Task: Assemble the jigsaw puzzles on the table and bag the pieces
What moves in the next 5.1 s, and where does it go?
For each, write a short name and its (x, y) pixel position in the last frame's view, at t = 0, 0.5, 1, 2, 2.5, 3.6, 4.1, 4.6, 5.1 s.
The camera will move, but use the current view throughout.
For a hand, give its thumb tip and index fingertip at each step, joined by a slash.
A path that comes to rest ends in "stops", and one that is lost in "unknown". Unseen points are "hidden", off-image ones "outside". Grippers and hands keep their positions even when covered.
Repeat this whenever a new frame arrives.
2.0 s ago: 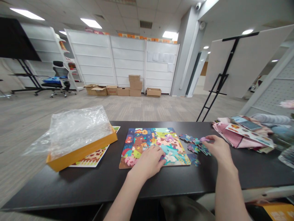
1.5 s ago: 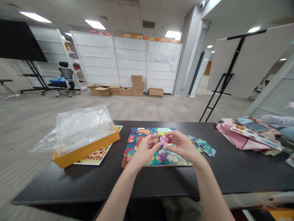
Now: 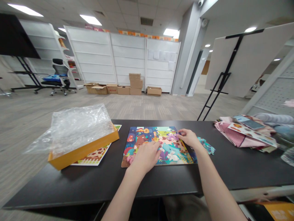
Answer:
right hand: (178, 135)/(178, 133) (177, 136)/(177, 135) (177, 136)/(175, 136) (176, 139)/(176, 137) (174, 137)/(177, 132) (170, 136)/(174, 133) stops

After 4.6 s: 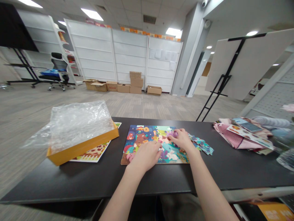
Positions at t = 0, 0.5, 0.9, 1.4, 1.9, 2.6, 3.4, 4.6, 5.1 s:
blue patterned jigsaw piece: hidden hidden hidden hidden hidden hidden (198, 139) (164, 140) (160, 141)
left hand: (161, 150)/(161, 150) (161, 150)/(161, 150) (161, 151)/(161, 150) (161, 150)/(161, 150) (161, 151)/(161, 150) (160, 150)/(160, 150) (159, 151)/(159, 153) (164, 149)/(164, 140) (163, 147)/(162, 139)
right hand: (170, 135)/(173, 133) (169, 135)/(173, 133) (170, 135)/(173, 133) (169, 135)/(173, 133) (169, 135)/(172, 131) (197, 132)/(198, 131) (194, 141)/(196, 137) (169, 146)/(165, 136) (171, 141)/(169, 139)

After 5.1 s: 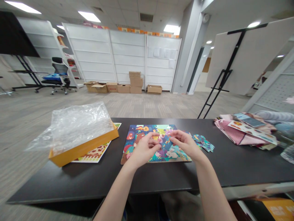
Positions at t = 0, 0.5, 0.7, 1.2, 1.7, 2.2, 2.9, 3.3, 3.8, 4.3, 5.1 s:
blue patterned jigsaw piece: (158, 139) (160, 145) (160, 144) (164, 143) (165, 144) (165, 142) (167, 142) (167, 141) (166, 142) (165, 142) (161, 125)
left hand: (162, 146)/(161, 137) (162, 151)/(163, 142) (161, 147)/(161, 142) (162, 150)/(162, 141) (161, 153)/(167, 141) (159, 150)/(162, 137) (164, 150)/(167, 138) (163, 150)/(166, 138) (162, 150)/(166, 137) (162, 149)/(166, 139) (162, 128)/(163, 126)
right hand: (169, 139)/(169, 137) (168, 152)/(167, 149) (169, 153)/(170, 152) (170, 146)/(170, 143) (170, 145)/(169, 144) (173, 146)/(172, 143) (174, 146)/(173, 142) (173, 145)/(172, 140) (173, 147)/(170, 139) (171, 148)/(169, 142) (178, 145)/(175, 140)

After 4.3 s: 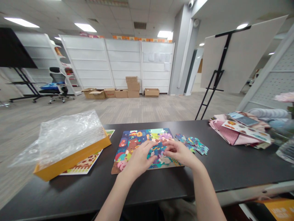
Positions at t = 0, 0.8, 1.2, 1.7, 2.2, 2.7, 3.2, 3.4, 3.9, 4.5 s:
blue patterned jigsaw piece: (158, 147) (155, 129) (156, 130) (156, 130) (157, 131) (158, 131) stops
dark blue jigsaw piece with orange detail: hidden hidden hidden hidden hidden hidden (194, 141) (194, 142) (188, 137) (162, 137)
left hand: (155, 155)/(159, 145) (156, 132)/(158, 130) (157, 133)/(159, 131) (159, 132)/(160, 131) (158, 133)/(160, 132) (161, 134)/(162, 134) (162, 134)/(165, 131) (158, 142)/(160, 139) (145, 142)/(148, 141) (164, 142)/(164, 136)
right hand: (163, 154)/(162, 147) (172, 149)/(168, 144) (171, 148)/(169, 145) (172, 148)/(169, 146) (171, 148)/(169, 146) (177, 144)/(174, 143) (192, 142)/(194, 138) (192, 142)/(194, 139) (190, 136)/(192, 139) (167, 136)/(169, 137)

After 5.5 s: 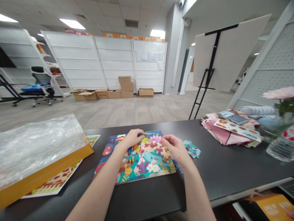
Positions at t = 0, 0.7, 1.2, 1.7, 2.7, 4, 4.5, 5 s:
dark purple jigsaw piece: hidden hidden (179, 152) (179, 152) (181, 150) (172, 150) (181, 151) (181, 151)
left hand: (144, 136)/(146, 136) (143, 136)/(145, 136) (143, 137)/(145, 136) (143, 132)/(147, 131) (131, 156)/(135, 155) (152, 176)/(149, 168) (151, 179)/(149, 168) (151, 179)/(149, 168)
right hand: (161, 139)/(162, 141) (170, 138)/(171, 140) (189, 146)/(189, 144) (187, 146)/(187, 142) (181, 154)/(179, 147) (167, 156)/(167, 150) (186, 148)/(187, 147) (178, 152)/(178, 147)

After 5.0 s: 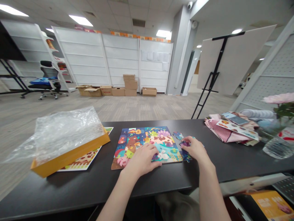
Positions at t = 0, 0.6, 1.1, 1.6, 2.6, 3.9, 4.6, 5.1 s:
dark purple jigsaw piece: (185, 145) (186, 144) (172, 140) (162, 140) (173, 138) (172, 139) stops
left hand: (161, 165)/(159, 156) (161, 164)/(160, 157) (159, 148)/(161, 145) (159, 149)/(160, 137) (162, 161)/(162, 158) (162, 162)/(162, 158) stops
right hand: (183, 146)/(182, 142) (185, 144)/(186, 142) (172, 139)/(173, 137) (165, 140)/(164, 136) (174, 139)/(173, 136) (171, 140)/(169, 139) (167, 139)/(167, 138) (168, 139)/(168, 138)

